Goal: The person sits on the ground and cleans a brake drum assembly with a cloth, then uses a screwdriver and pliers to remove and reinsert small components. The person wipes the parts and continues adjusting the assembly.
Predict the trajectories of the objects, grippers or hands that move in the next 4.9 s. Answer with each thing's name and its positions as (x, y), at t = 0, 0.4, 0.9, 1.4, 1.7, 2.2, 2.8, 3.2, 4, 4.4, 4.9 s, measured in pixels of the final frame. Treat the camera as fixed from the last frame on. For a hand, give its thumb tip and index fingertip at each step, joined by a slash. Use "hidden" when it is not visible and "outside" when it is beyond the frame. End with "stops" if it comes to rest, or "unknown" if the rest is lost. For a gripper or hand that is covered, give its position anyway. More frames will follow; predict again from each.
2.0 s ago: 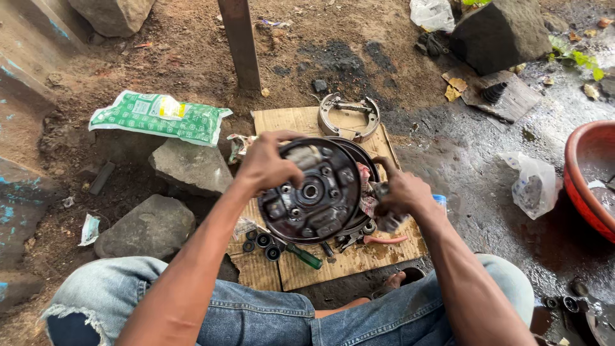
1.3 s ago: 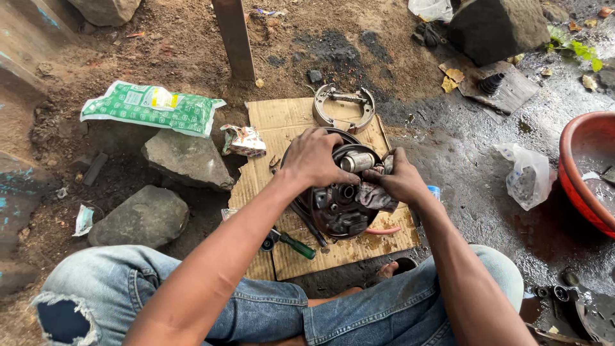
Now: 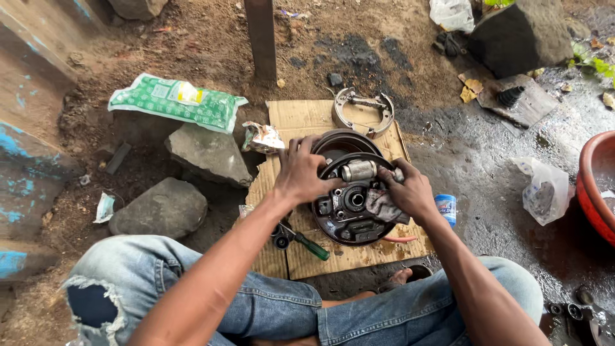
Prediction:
black brake backing plate with wheel cylinder: (355, 198) (335, 175) (337, 196) (339, 199) (340, 200) (344, 201) (344, 201) (344, 198) (414, 149) stops
stained cloth rag: (384, 204) (366, 183) (370, 200) (373, 204) (382, 204) (409, 178) (268, 220) (257, 244) (308, 268) stops
brown brake drum with hub: (346, 154) (346, 154) (346, 154) (346, 154) (346, 154) (346, 154) (346, 154) (346, 154) (346, 154) (358, 178) (349, 181)
left hand: (346, 187)/(321, 175) (327, 159)/(307, 157) (325, 183)/(297, 162) (328, 190)/(298, 164) (328, 195)/(303, 158) (323, 151)/(310, 149) (277, 192)/(272, 183) (276, 220)/(276, 207) (337, 246)/(324, 250) (338, 216)/(327, 223) (347, 234)/(330, 238)
right hand: (379, 169)/(390, 165) (363, 144)/(368, 148) (361, 164)/(366, 158) (365, 166)/(372, 160) (368, 169)/(373, 162) (407, 141)/(407, 133) (377, 165)/(384, 149) (374, 155)/(364, 171) (478, 128)/(449, 148) (479, 128)/(451, 151) (481, 131)/(453, 150)

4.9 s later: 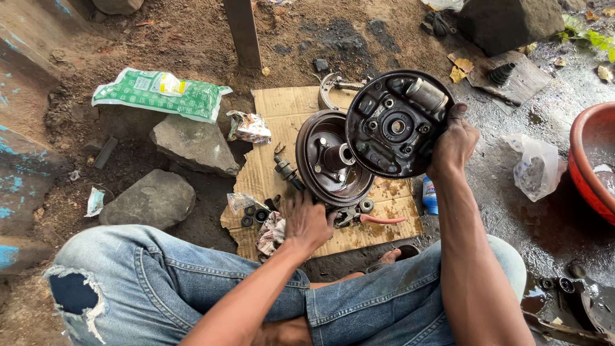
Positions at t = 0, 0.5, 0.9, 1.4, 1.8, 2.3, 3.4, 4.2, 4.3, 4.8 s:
black brake backing plate with wheel cylinder: (398, 125) (390, 129) (386, 131) (377, 133) (367, 136) (366, 138) (360, 144) (324, 161) (325, 165) (327, 183)
left hand: (336, 215)/(319, 220) (321, 215)/(317, 216) (326, 211)/(315, 217) (313, 210)/(302, 196) (332, 223)/(325, 215) (342, 218)/(322, 195) (273, 163)/(276, 181) (289, 237)/(294, 227) (300, 242)/(287, 232) (309, 217)/(303, 223)
right hand: (465, 104)/(438, 126) (456, 104)/(431, 130) (451, 102)/(427, 133) (436, 104)/(417, 127) (425, 103)/(402, 125) (422, 105)/(405, 134) (415, 108)/(395, 133) (366, 122)/(354, 147) (359, 121)/(352, 142) (335, 132)/(342, 138)

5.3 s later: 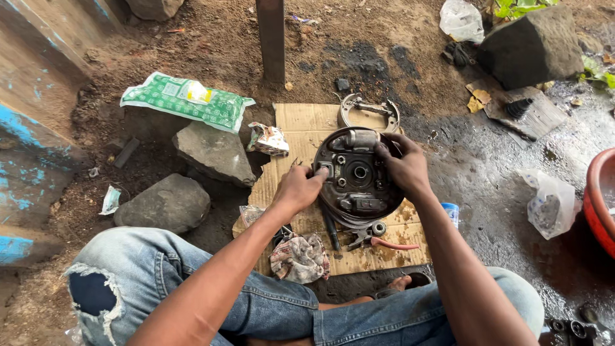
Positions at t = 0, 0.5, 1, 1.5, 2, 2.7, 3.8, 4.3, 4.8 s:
green-handled screwdriver: (289, 231) (289, 231) (289, 231) (289, 231) (289, 231) (289, 231) (289, 231) (312, 234) (306, 216)
small metal piston: hidden hidden (307, 185) (320, 184) (333, 183) (361, 173) (361, 175) (364, 173) (358, 172)
left hand: (326, 172)/(316, 190) (307, 161)/(295, 187) (314, 170)/(318, 177) (299, 183)/(295, 174) (327, 191)/(312, 163) (264, 218)/(274, 219) (273, 209)/(277, 206) (257, 234)/(272, 209) (240, 210)/(248, 206)
right hand: (378, 146)/(383, 139) (387, 144)/(398, 140) (311, 201)/(306, 186) (368, 160)/(363, 152) (340, 169)/(331, 156) (363, 166)/(359, 157) (365, 166)/(361, 157) (367, 165)/(362, 155) (360, 171)/(356, 158)

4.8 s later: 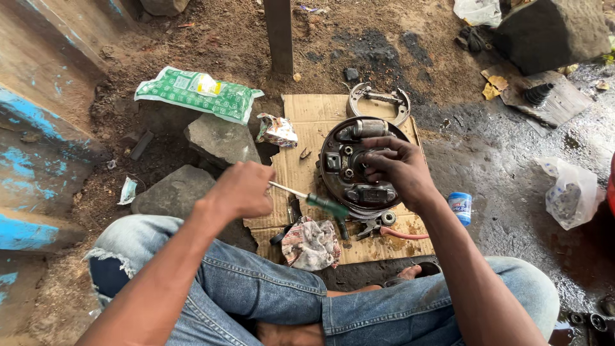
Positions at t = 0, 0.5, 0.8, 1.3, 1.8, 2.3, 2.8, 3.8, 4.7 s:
green-handled screwdriver: (311, 199) (345, 187) (357, 176) (349, 177) (351, 170) (355, 170) (354, 169) (337, 170) (328, 175)
small metal piston: (366, 159) (353, 159) (343, 159) (328, 159) (328, 158) (327, 158) (324, 158) (292, 142) (287, 141)
black rubber seal ring: hidden hidden (309, 151) (325, 157) (327, 158) (326, 157) (322, 156) (293, 139) (287, 138)
left hand: (250, 197)/(257, 193) (302, 176)/(294, 176) (307, 158)/(306, 140) (318, 157)/(320, 162) (322, 158)/(339, 166) (326, 159)/(340, 166) (327, 161)/(335, 166) (297, 144)/(299, 153) (291, 143)/(298, 152)
right hand: (368, 157)/(364, 145) (334, 176)/(321, 164) (339, 161)/(328, 156) (322, 169)/(325, 158) (331, 170)/(325, 155) (333, 168)/(328, 161) (332, 157)/(326, 150) (336, 160)/(334, 179) (330, 174)/(327, 175)

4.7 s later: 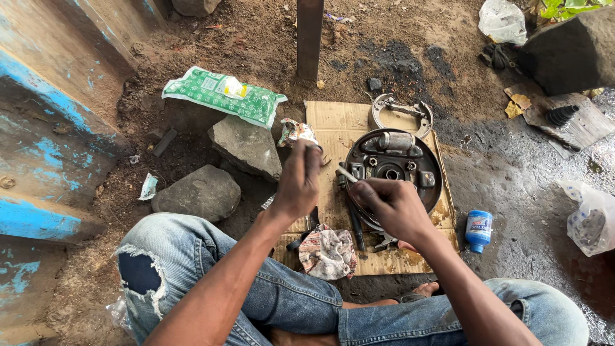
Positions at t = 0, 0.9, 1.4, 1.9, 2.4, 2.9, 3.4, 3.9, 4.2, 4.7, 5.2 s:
green-handled screwdriver: (361, 188) (375, 208) (387, 209) (387, 212) (364, 227) (369, 227) (381, 227) (384, 231) (377, 213) (380, 211) (383, 214)
small metal piston: (313, 149) (330, 161) (336, 165) (337, 169) (326, 165) (332, 167) (334, 179) (341, 184) (343, 187) (340, 192) (339, 207)
black rubber seal ring: (314, 146) (331, 158) (336, 163) (337, 167) (327, 162) (332, 165) (335, 177) hidden hidden hidden (339, 209)
left hand: (318, 152)/(323, 160) (332, 161)/(332, 163) (341, 184)/(332, 166) (344, 184)/(333, 171) (334, 166)/(323, 160) (337, 169)/(327, 168) (341, 180)/(335, 188) (342, 180)/(330, 184) (343, 184)/(331, 191) (342, 191)/(332, 203) (335, 190)/(326, 213)
right hand: (357, 185)/(352, 185) (355, 181)/(350, 200) (365, 187)/(365, 206) (363, 191)/(365, 210) (345, 186)/(345, 209) (348, 185)/(349, 208) (355, 190)/(361, 213) (354, 192)/(363, 218) (352, 195)/(363, 219) (357, 200)/(378, 224) (358, 205)/(385, 231)

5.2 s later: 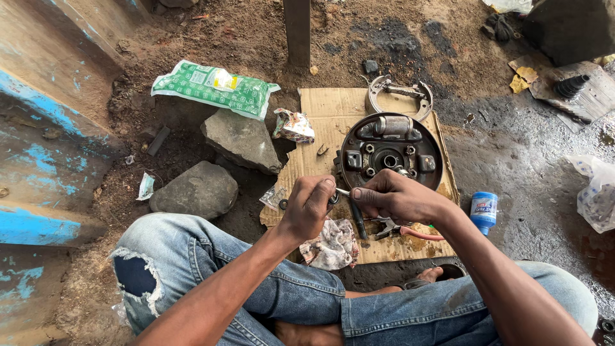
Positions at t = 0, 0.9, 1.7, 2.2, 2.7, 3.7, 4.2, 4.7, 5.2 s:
green-handled screwdriver: (377, 202) (364, 196) (357, 218) (351, 223) (341, 217) (361, 185) (360, 186) (370, 173) (378, 163)
small metal piston: (332, 197) (326, 190) (322, 195) (326, 196) (324, 196) (329, 192) (339, 184) (350, 174) (346, 170)
black rubber seal ring: (332, 199) (324, 190) (320, 195) (323, 196) (322, 196) (323, 192) (331, 185) (345, 173) (343, 169)
left hand: (327, 180)/(320, 203) (327, 170)/(327, 188) (326, 177)/(325, 192) (332, 182)/(326, 200) (332, 183)/(327, 198) (324, 154)/(354, 184) (333, 155)/(362, 172) (347, 178)/(356, 159) (342, 171)/(347, 168)
right hand: (351, 195)/(380, 218) (334, 205)/(328, 183) (344, 213)/(326, 192) (356, 219)/(336, 203) (351, 208)/(330, 197) (335, 199)/(332, 182) (343, 193)/(337, 174) (354, 179)/(348, 160) (359, 174)/(350, 163)

